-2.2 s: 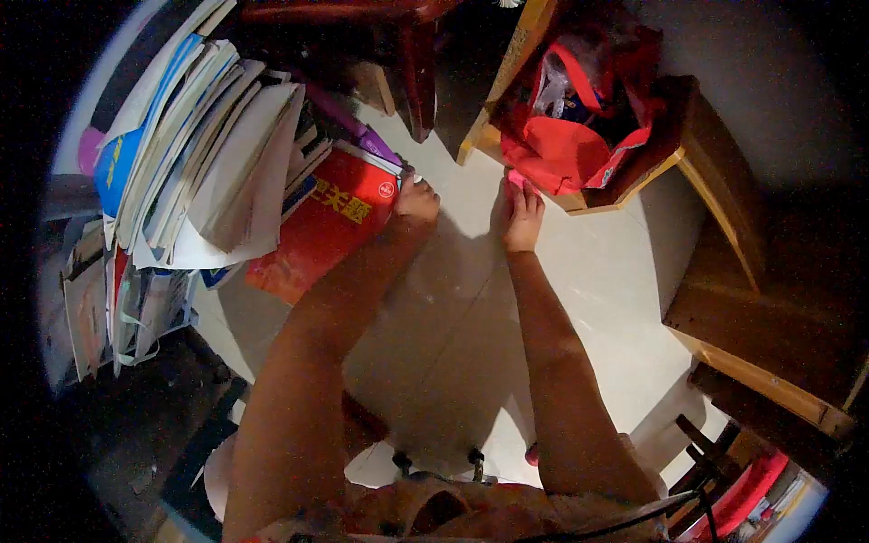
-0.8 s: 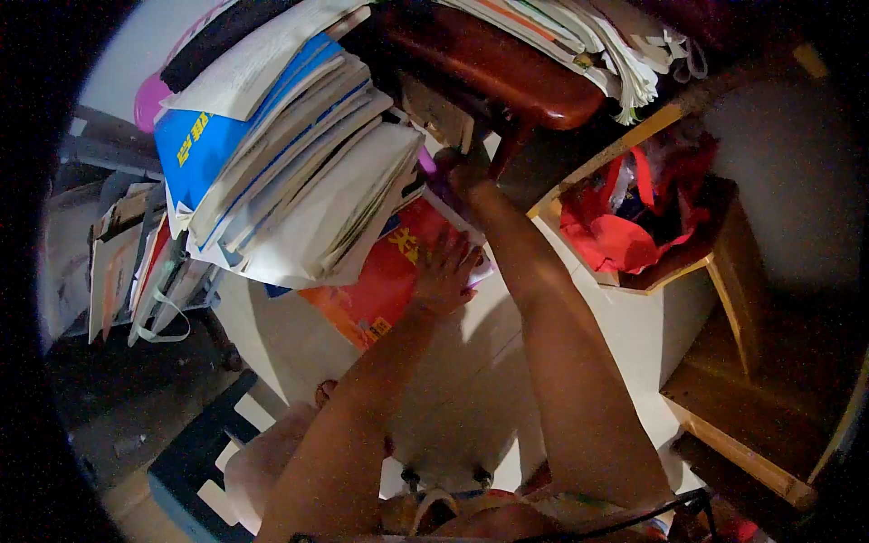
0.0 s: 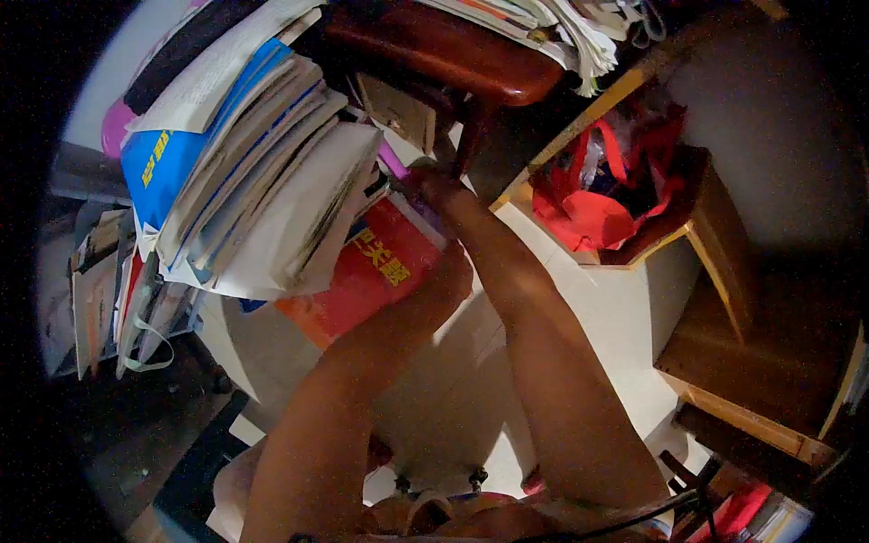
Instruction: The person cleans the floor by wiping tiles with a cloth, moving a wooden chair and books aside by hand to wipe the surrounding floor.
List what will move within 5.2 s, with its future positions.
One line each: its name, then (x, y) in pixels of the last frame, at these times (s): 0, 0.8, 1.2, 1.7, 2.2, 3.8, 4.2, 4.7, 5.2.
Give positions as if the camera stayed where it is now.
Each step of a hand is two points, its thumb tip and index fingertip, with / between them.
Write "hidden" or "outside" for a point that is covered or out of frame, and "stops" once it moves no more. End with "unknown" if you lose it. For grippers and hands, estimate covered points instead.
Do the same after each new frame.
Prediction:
pink cleaning cloth: hidden (476, 175) (472, 202) (468, 236) (434, 188) (501, 209) (488, 290) (561, 270) (504, 317)
stack of books with red cover: (369, 271) (361, 290) (358, 293) (359, 293) (359, 292) (365, 295) (361, 294) (364, 295) (369, 303)
left hand: (490, 264)/(483, 251) (463, 316)/(464, 302) (465, 306)/(472, 291) (463, 308)/(463, 298) (464, 316)/(462, 308) (469, 316)/(465, 304) (471, 314)/(468, 301) (464, 319)/(466, 304) (472, 327)/(485, 308)
right hand: (421, 186)/(417, 179) (458, 200)/(471, 181) (457, 200)/(470, 189) (468, 267)/(463, 239) (447, 203)/(438, 185) (504, 223)/(500, 208) (489, 301)/(484, 284) (558, 278)/(558, 266) (503, 335)/(500, 319)

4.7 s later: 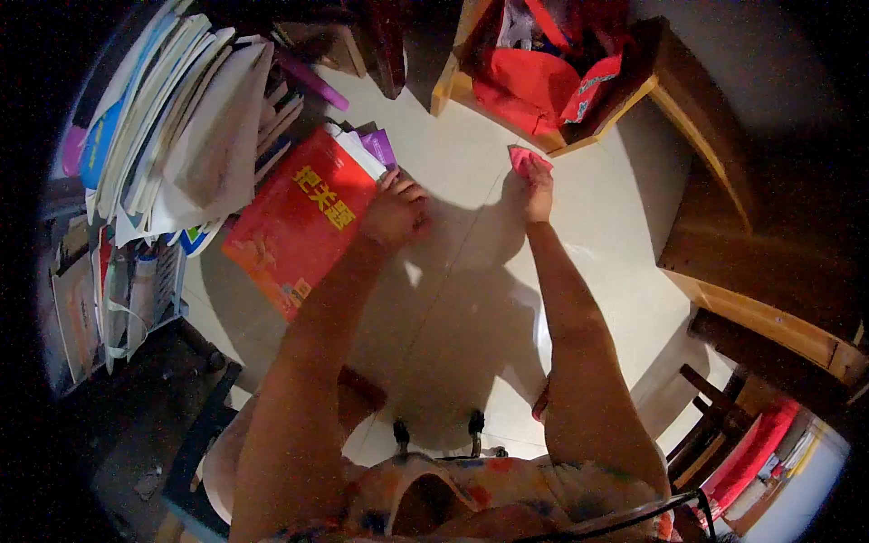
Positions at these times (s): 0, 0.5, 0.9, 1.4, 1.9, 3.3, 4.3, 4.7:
pink cleaning cloth: (527, 162) (471, 220) (471, 220) (472, 218) (487, 138) (556, 210) (457, 236) (556, 193)
stack of books with red cover: (306, 217) (301, 216) (310, 220) (303, 187) (300, 194) stops
left hand: (423, 227)/(422, 210) (427, 229)/(436, 203) (392, 255)/(405, 232) (381, 192)/(387, 168) (372, 232)/(379, 201) (389, 332)/(373, 280) (388, 322)/(374, 278) (389, 330)/(375, 280)
right hand: (525, 171)/(523, 158) (473, 240)/(466, 223) (474, 241)/(468, 224) (474, 239)/(468, 220) (479, 155)/(483, 134) (550, 216)/(556, 204) (471, 244)/(460, 231) (549, 197)/(560, 192)

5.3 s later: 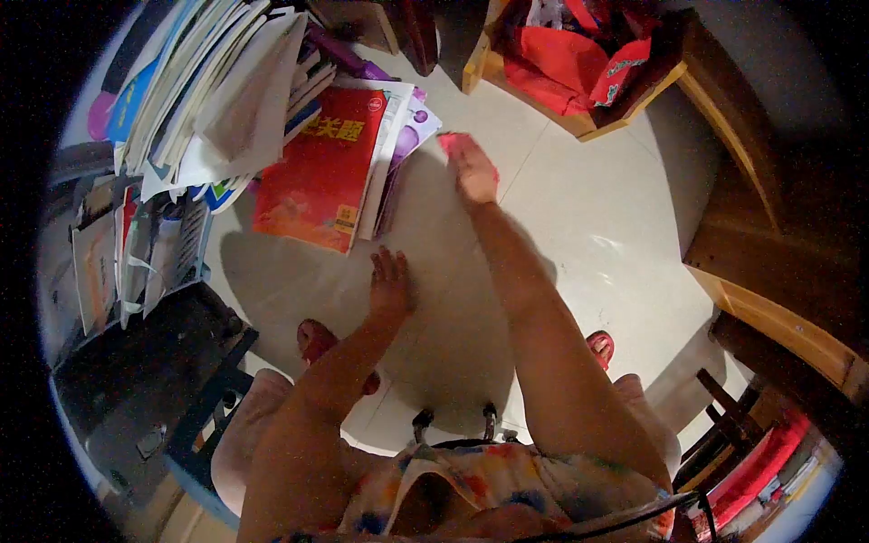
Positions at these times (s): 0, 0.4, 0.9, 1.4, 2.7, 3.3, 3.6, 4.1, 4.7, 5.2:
pink cleaning cloth: (459, 149) (424, 212) (412, 307) (473, 359) (622, 403) (625, 354) (626, 339) (608, 293) (532, 254) (444, 309)
left hand: (405, 296)/(399, 255) (404, 300)/(394, 255) (388, 311)/(370, 285) (427, 392)/(403, 360) (482, 378)/(468, 348) (437, 334)/(402, 303) (443, 341)/(405, 308) (444, 344)/(406, 310) unknown
right hand: (451, 157)/(454, 141) (418, 214)/(409, 203) (416, 311)/(397, 305) (482, 368)/(475, 355) (620, 408)/(625, 400) (625, 356)/(629, 348) (624, 336)/(630, 334) (596, 287)/(615, 285) (523, 260)/(528, 244) (445, 319)/(428, 306)

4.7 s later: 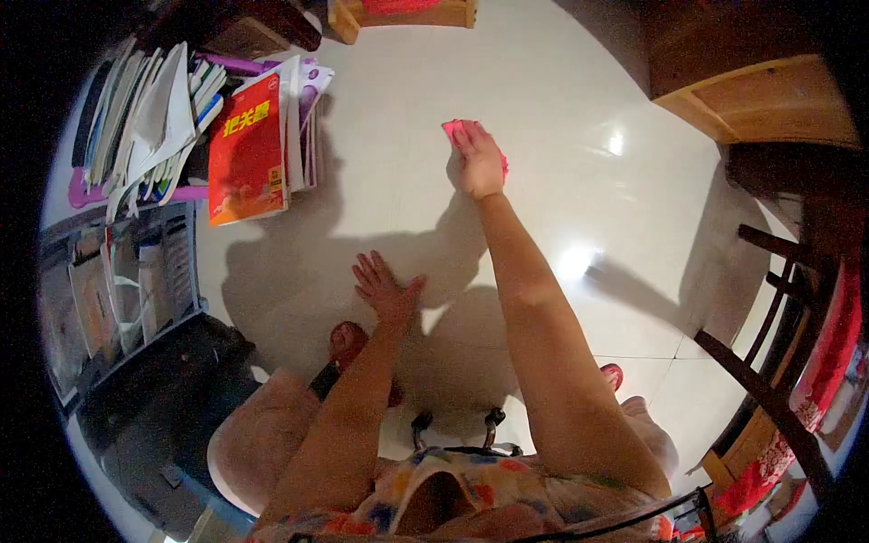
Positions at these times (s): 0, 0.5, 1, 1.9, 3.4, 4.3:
pink cleaning cloth: (464, 137) (402, 234) (432, 333) (667, 332) (516, 177) (462, 322)
right hand: (459, 148)/(455, 129) (410, 245)/(384, 235) (437, 344)/(414, 341) (671, 334)/(673, 323) (519, 188)/(517, 173) (475, 329)/(463, 321)

